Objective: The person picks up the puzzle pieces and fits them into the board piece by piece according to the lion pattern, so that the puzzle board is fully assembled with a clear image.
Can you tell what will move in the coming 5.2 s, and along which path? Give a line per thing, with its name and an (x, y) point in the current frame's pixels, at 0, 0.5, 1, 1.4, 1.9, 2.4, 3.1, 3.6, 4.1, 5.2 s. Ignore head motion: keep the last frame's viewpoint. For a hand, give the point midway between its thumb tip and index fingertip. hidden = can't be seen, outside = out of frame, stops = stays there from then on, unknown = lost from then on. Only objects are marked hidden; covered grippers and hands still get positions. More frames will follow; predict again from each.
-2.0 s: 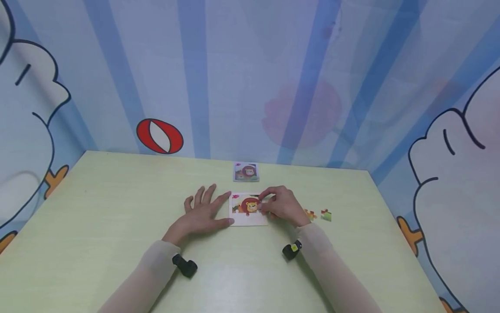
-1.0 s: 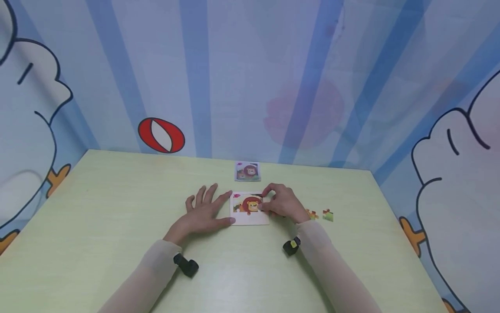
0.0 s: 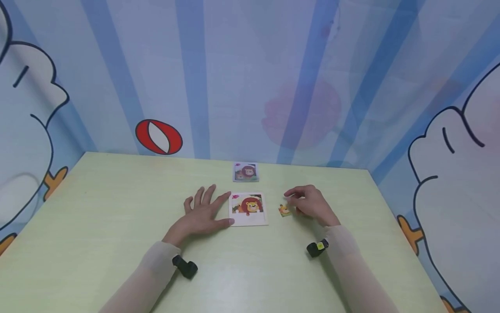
orange and green corner puzzle piece: (284, 210) (285, 209) (285, 209) (279, 207) (262, 210) (247, 211) (240, 215) stops
right hand: (282, 195) (279, 205) (281, 204) (275, 199) (259, 202) (245, 204) (240, 208) (239, 209) (239, 208) (265, 188)

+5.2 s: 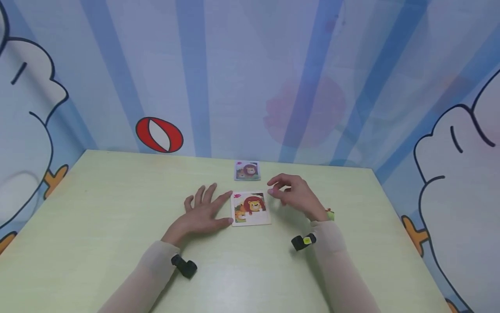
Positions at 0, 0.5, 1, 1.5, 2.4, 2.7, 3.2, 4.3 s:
yellow, red and green edge puzzle piece: (311, 214) (311, 214) (311, 214) (310, 213) (294, 191) (288, 190) (273, 193) (254, 210)
right hand: (267, 187) (291, 197) (307, 205) (307, 210) (292, 188) (286, 186) (272, 189) (255, 202)

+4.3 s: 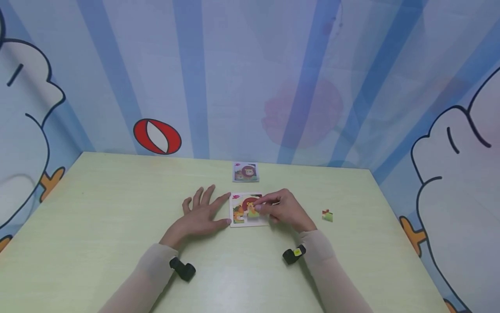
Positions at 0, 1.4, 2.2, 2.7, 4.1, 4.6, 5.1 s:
right hand: (254, 204) (250, 208) (249, 210) (252, 209) (256, 207) (267, 206) (277, 206)

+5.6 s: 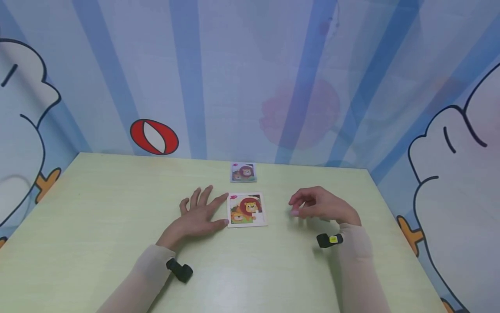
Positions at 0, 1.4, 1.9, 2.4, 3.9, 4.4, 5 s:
green and red corner puzzle piece: (325, 215) (325, 215) (325, 214) (324, 216) (292, 195) (276, 199) (264, 207)
right hand: (289, 206) (322, 206) (318, 211) (319, 210) (287, 188) (273, 193) (262, 201)

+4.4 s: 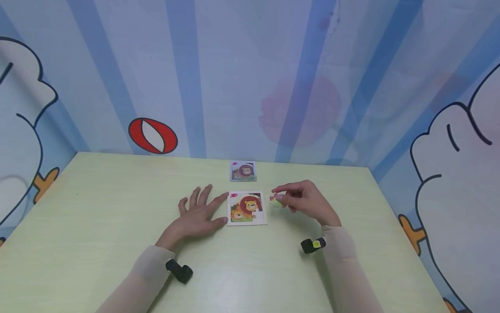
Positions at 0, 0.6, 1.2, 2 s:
green and red corner puzzle piece: (276, 198) (264, 207) (257, 215) hidden
right hand: (273, 193) (262, 200) (256, 205) unknown

